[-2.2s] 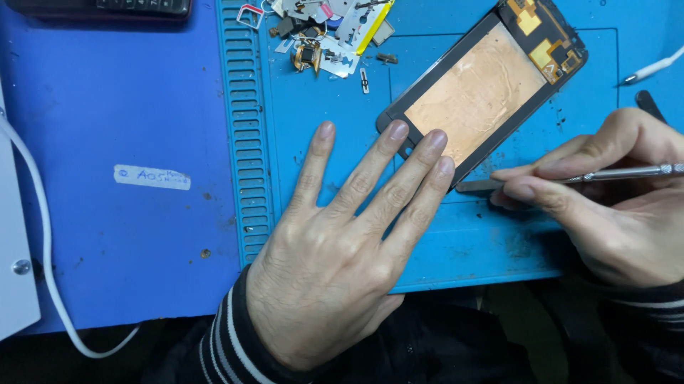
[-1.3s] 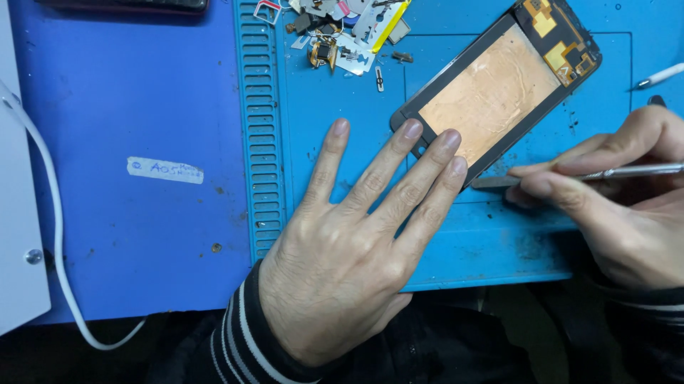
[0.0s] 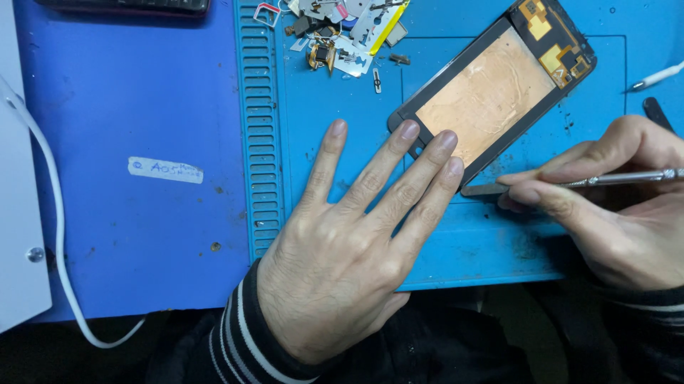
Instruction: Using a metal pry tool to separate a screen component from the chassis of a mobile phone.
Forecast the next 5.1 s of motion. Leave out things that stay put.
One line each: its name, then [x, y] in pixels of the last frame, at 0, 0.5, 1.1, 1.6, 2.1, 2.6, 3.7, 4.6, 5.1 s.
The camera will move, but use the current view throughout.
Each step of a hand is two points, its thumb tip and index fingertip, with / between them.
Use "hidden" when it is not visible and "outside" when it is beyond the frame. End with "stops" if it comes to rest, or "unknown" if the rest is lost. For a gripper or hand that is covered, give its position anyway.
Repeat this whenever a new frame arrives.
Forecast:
phone screen panel with copper backing: [493, 91] [493, 91] [493, 91] [493, 91] [493, 91] [493, 91] [456, 108] [439, 89] [439, 89]
metal pry tool: [586, 181] [586, 182] [586, 182] [582, 182] [584, 179] [589, 171] [643, 121] [624, 142] [612, 151]
left hand: [415, 271]/[455, 168] [414, 257]/[455, 166] [409, 259]/[459, 166] [411, 258]/[456, 166] [414, 255]/[458, 165] [414, 268]/[459, 167] [426, 241]/[495, 197] [427, 238]/[487, 185] [434, 234]/[481, 187]
right hand: [528, 192]/[567, 176] [522, 195]/[561, 177] [522, 194]/[559, 173] [522, 193]/[559, 174] [527, 190]/[566, 163] [535, 174]/[577, 157] [542, 139]/[593, 125] [561, 145]/[607, 133] [557, 153]/[593, 135]

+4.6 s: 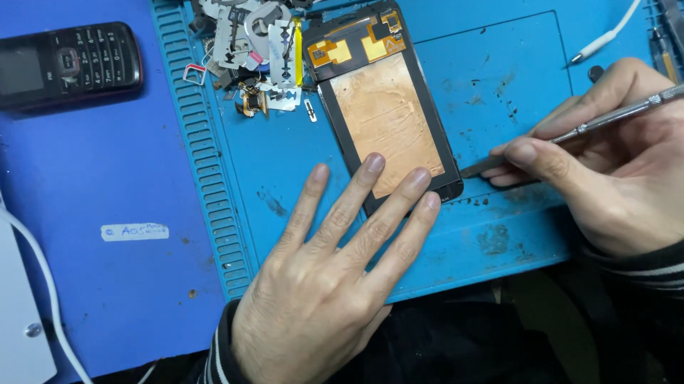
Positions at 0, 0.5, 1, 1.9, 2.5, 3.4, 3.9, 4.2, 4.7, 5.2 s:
metal pry tool: [577, 131] [570, 141] [574, 142] [576, 146] [572, 150] [568, 146] [567, 145] [567, 143] [568, 148] [577, 140]
left hand: [389, 265]/[432, 205] [395, 260]/[429, 208] [391, 262]/[430, 206] [388, 265]/[431, 208] [380, 265]/[429, 209] [390, 263]/[427, 209] [378, 265]/[426, 208] stops
right hand: [515, 145]/[558, 124] [516, 152]/[547, 127] [519, 154]/[562, 122] [522, 160]/[568, 127] [515, 168]/[557, 141] [519, 156]/[557, 126] [522, 156]/[564, 125] [514, 157]/[557, 126] [521, 157]/[562, 125] [527, 138]/[560, 118]

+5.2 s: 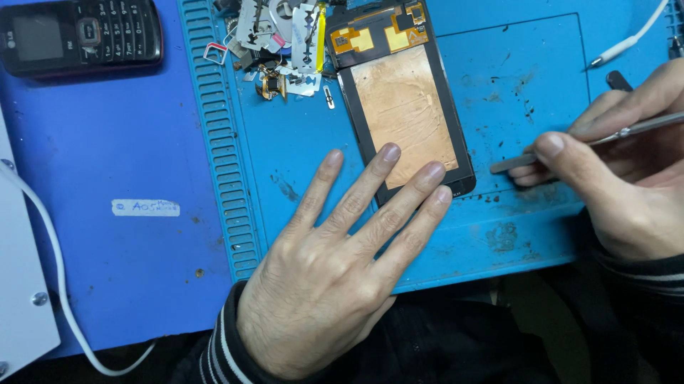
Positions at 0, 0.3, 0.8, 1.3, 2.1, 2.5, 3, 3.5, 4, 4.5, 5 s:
metal pry tool: [598, 140] [593, 147] [576, 157] [581, 152] [582, 149] [587, 145] [588, 177] [591, 173] [589, 174] [585, 178] [580, 181]
left hand: [387, 255]/[443, 199] [391, 254]/[441, 197] [397, 252]/[441, 196] [391, 256]/[439, 197] [392, 256]/[440, 194] [388, 259]/[439, 196] [387, 257]/[438, 191] [381, 267]/[437, 191] [384, 271]/[439, 191] [379, 263]/[436, 197] [387, 283]/[425, 214]
right hand: [547, 135]/[583, 116] [538, 149]/[568, 130] [517, 167]/[564, 143] [524, 164]/[571, 144] [522, 163]/[569, 143] [529, 154]/[576, 135] [527, 178]/[585, 167] [532, 174]/[587, 165] [523, 178]/[579, 170] [520, 182]/[567, 171] [513, 186]/[564, 176]

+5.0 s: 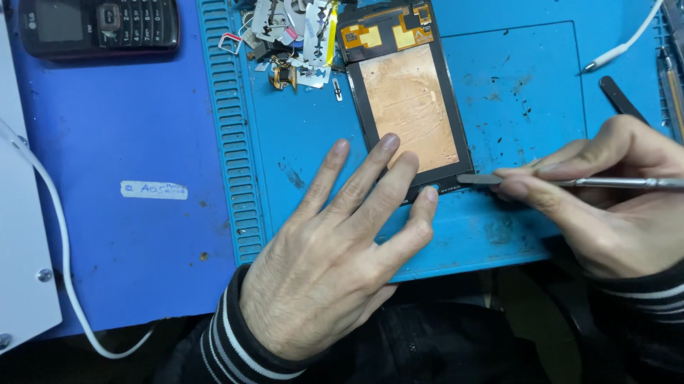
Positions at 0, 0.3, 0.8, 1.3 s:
left hand: [388, 275]/[430, 207] [391, 274]/[428, 205] [388, 258]/[418, 215] [390, 265]/[419, 212]

